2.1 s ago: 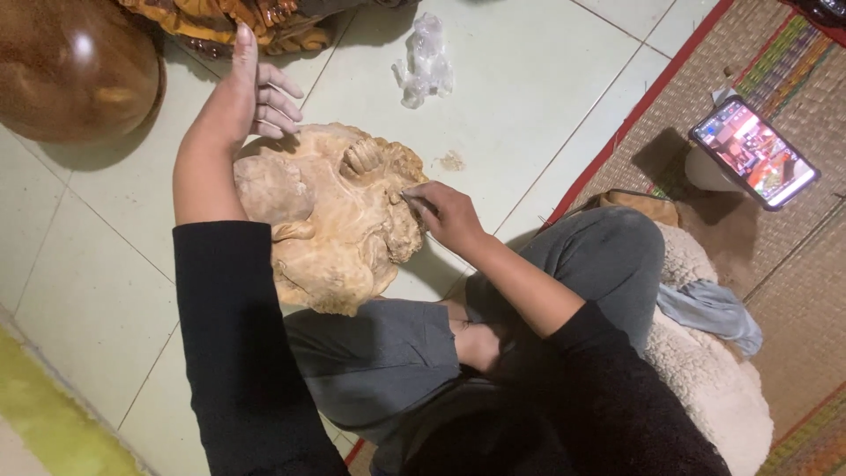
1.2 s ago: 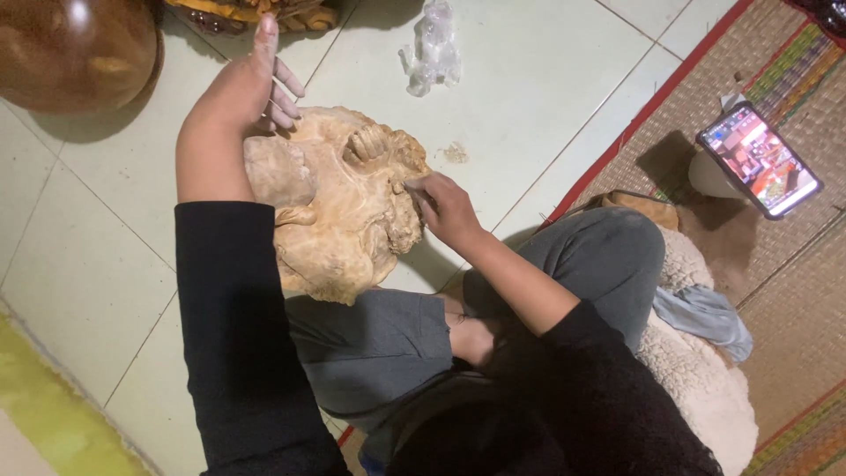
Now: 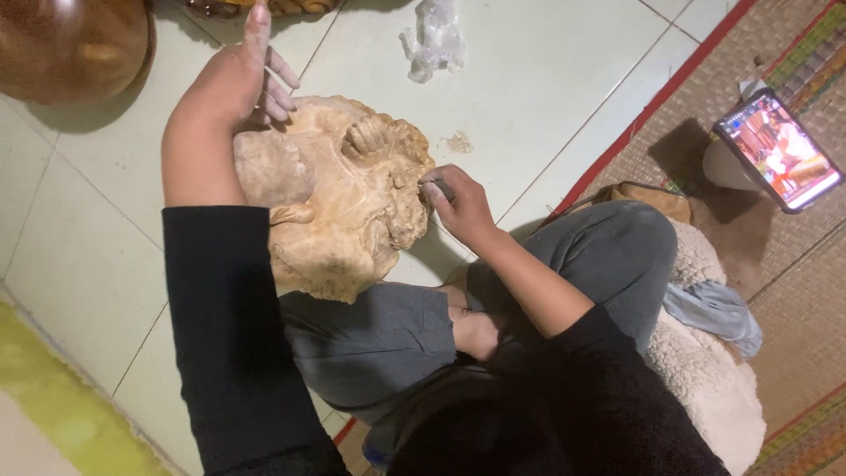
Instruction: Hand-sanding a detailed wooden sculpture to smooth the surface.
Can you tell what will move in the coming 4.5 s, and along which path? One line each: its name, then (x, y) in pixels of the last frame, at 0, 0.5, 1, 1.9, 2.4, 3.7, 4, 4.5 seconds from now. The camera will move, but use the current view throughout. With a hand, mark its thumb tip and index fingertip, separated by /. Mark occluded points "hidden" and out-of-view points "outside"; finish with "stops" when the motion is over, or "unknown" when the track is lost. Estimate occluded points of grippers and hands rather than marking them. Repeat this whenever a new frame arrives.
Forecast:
pale carved wooden sculpture: (333, 192) (322, 206) (328, 200) (329, 202) (327, 209) (321, 218) (325, 217) (328, 216)
small folded grey sandpaper: (439, 188) (366, 225) (335, 190) (343, 210) (327, 208) (351, 214) (350, 215) (340, 218)
left hand: (255, 2)/(292, 85) (257, 19)/(300, 95) (277, 23)/(303, 99) (277, 22)/(306, 96) (277, 20)/(312, 91) (277, 16)/(310, 91) (280, 13)/(312, 87) (284, 12)/(313, 88)
right hand: (429, 188)/(425, 183) (364, 229)/(357, 222) (332, 189)/(329, 185) (342, 215)/(339, 211) (329, 211)/(317, 204) (349, 217)/(343, 212) (349, 218)/(342, 214) (341, 220)/(336, 217)

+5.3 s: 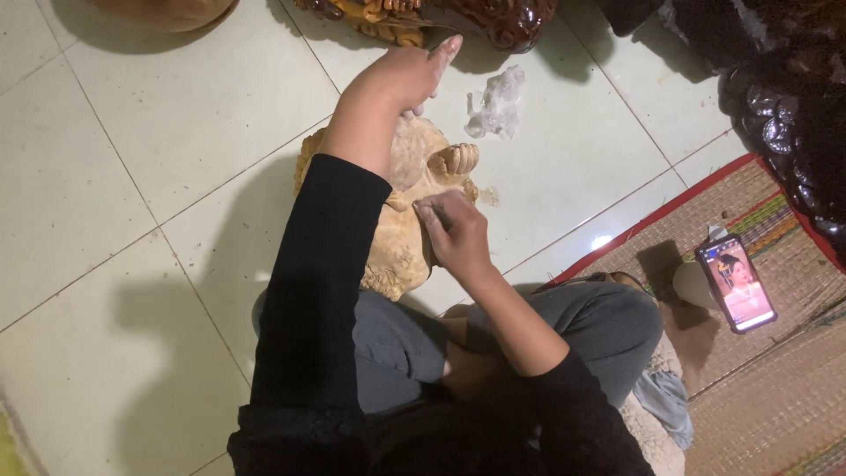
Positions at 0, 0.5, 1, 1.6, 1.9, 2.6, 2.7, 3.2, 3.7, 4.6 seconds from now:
pale carved wooden sculpture: (389, 204) (395, 197) (393, 197) (378, 197) (384, 198) (406, 198) stops
small folded grey sandpaper: (420, 206) (422, 198) (419, 197) (413, 218) (421, 211) (453, 188) (441, 182) (445, 192) (443, 192) (463, 218)
left hand: (454, 37)/(427, 100) (460, 39)/(428, 97) (454, 35)/(427, 96) (454, 42)/(421, 105) (458, 48)/(430, 104) (462, 54)/(439, 96) (463, 51)/(441, 98) (466, 55)/(443, 95) (465, 58)/(437, 96) (461, 61)/(436, 98)
right hand: (423, 210)/(421, 207) (417, 198)/(416, 196) (416, 196)/(417, 197) (411, 219)/(415, 224) (417, 212)/(418, 216) (454, 197)/(452, 185) (443, 189)/(443, 187) (445, 209)/(439, 194) (445, 207)/(439, 198) (462, 225)/(461, 216)

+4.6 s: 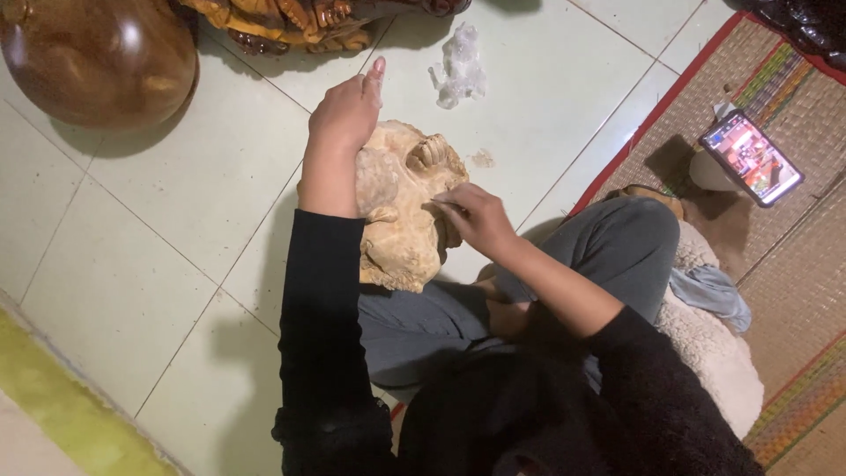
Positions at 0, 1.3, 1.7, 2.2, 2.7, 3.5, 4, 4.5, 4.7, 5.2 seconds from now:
pale carved wooden sculpture: (386, 201) (389, 203) (387, 202) (386, 201) (386, 199) (390, 206) (375, 209) (378, 213) (382, 209) (374, 223)
small folded grey sandpaper: (440, 202) (421, 181) (420, 176) (434, 200) (432, 221) (422, 224) (403, 230) (405, 244) (424, 264) (436, 277)
left hand: (376, 64)/(373, 102) (384, 69)/(373, 108) (382, 66)/(373, 102) (385, 69)/(374, 110) (383, 66)/(371, 109) (377, 50)/(368, 70) (309, 173)/(327, 154) (327, 196)/(331, 161) (330, 195)/(333, 163) (393, 199)/(369, 121)
right hand: (442, 209)/(437, 201) (421, 184)/(430, 187) (429, 189)/(420, 173) (431, 203)/(437, 214) (428, 220)/(424, 224) (419, 227)/(418, 226) (395, 233)/(397, 228) (398, 243)/(404, 246) (423, 259)/(430, 264) (422, 286)/(444, 297)

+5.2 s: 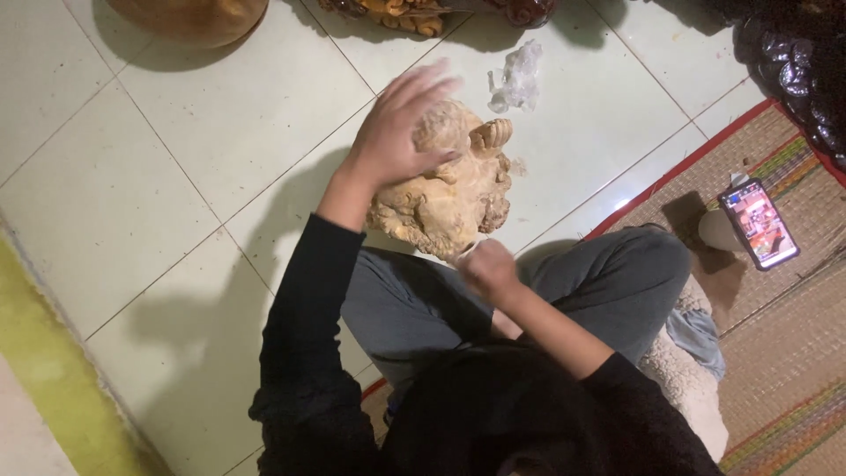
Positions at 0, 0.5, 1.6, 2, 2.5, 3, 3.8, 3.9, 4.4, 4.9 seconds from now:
pale carved wooden sculpture: (436, 177) (433, 177) (498, 190) (508, 191) (516, 188) (513, 189) (517, 190) (517, 193) (520, 190) (520, 179)
small folded grey sandpaper: (467, 251) (425, 250) (524, 214) (527, 184) (519, 199) (515, 194) (496, 198) (503, 177) (521, 179) (520, 197)
left hand: (465, 156)/(462, 82) (450, 156)/(453, 113) (494, 137)/(490, 141) (503, 135)/(497, 139) (498, 126)/(507, 141) (486, 121)/(502, 138) (482, 121)/(503, 140) (483, 122)/(503, 140) (505, 171)/(493, 141) (498, 183)/(482, 145)
right hand: (451, 257)/(470, 273) (409, 265)/(405, 261) (520, 215)/(530, 202) (521, 179)/(530, 190) (511, 198)/(522, 207) (512, 195)/(513, 193) (492, 193)/(502, 201) (502, 175)/(512, 182) (519, 177)/(525, 176) (516, 194)/(522, 189)

